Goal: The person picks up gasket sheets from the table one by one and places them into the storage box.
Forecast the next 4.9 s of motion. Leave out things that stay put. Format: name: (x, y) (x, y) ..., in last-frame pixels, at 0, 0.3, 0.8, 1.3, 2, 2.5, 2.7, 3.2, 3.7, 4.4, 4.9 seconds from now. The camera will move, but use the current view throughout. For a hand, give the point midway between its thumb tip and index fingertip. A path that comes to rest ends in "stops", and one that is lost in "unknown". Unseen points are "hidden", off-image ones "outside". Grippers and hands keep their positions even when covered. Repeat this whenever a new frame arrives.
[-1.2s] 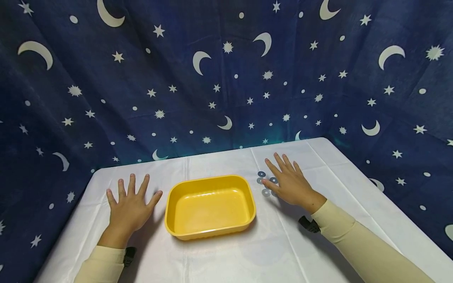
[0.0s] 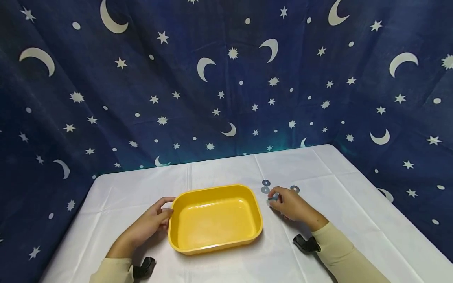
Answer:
metal ring gasket: (271, 202) (271, 203) (271, 203) (273, 204) (270, 203) (267, 198) (263, 196) (248, 204) (230, 209) (228, 218) (229, 220)
right hand: (271, 202) (271, 205) (272, 206) (273, 207) (272, 203) (266, 198) (264, 197) (251, 205) (231, 210) (227, 217) (229, 219)

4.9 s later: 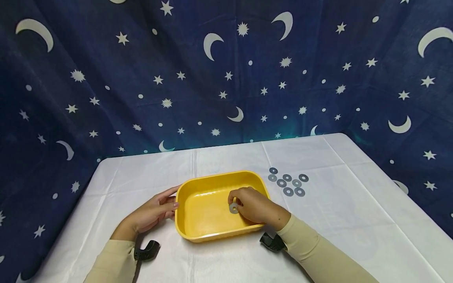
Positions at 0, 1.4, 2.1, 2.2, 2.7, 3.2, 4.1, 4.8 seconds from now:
right hand: (234, 207) (244, 189) (261, 173) (264, 173) (273, 177) (277, 178) (274, 181) (273, 184)

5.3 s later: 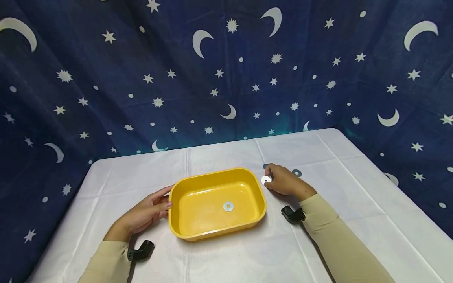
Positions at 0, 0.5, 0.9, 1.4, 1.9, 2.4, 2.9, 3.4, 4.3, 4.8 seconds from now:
metal ring gasket: (266, 180) (264, 180) (262, 169) (254, 166) (242, 177) (229, 190) (220, 200) (219, 210) (222, 214) (222, 217)
right hand: (267, 181) (264, 178) (261, 167) (255, 166) (242, 177) (229, 191) (220, 201) (220, 209) stops

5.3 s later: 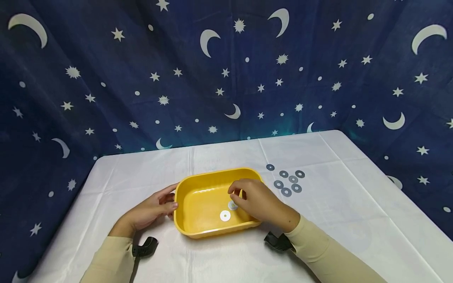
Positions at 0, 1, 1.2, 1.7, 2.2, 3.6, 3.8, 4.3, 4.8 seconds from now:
right hand: (232, 198) (270, 181) (273, 181) (279, 182) (279, 185) (281, 185) (281, 183) (279, 182) (277, 182)

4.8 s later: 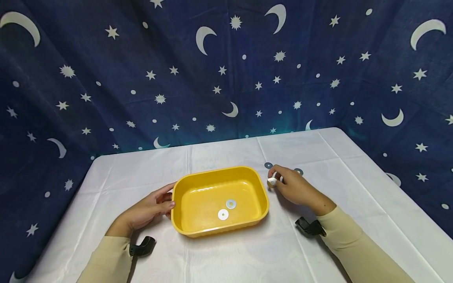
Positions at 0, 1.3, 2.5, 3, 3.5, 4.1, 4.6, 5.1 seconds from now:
metal ring gasket: (272, 182) (266, 181) (250, 195) (240, 203) (234, 208) (235, 213) (235, 215) (235, 217)
right hand: (274, 180) (268, 179) (251, 194) (242, 202) (233, 206) (236, 211) (236, 209) (234, 205)

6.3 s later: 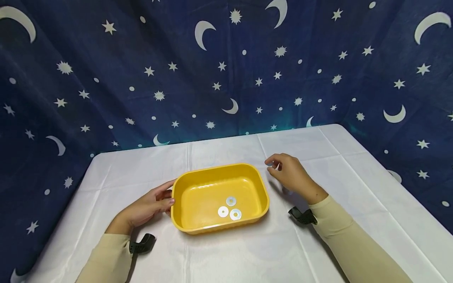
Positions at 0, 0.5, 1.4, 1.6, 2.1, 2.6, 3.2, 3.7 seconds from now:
metal ring gasket: (282, 169) (282, 169) (282, 170) (282, 170) (281, 175) (279, 176) (272, 171) (264, 171)
right hand: (269, 168) (278, 168) (283, 171) (284, 172) (285, 177) (282, 177) (273, 171) (266, 172)

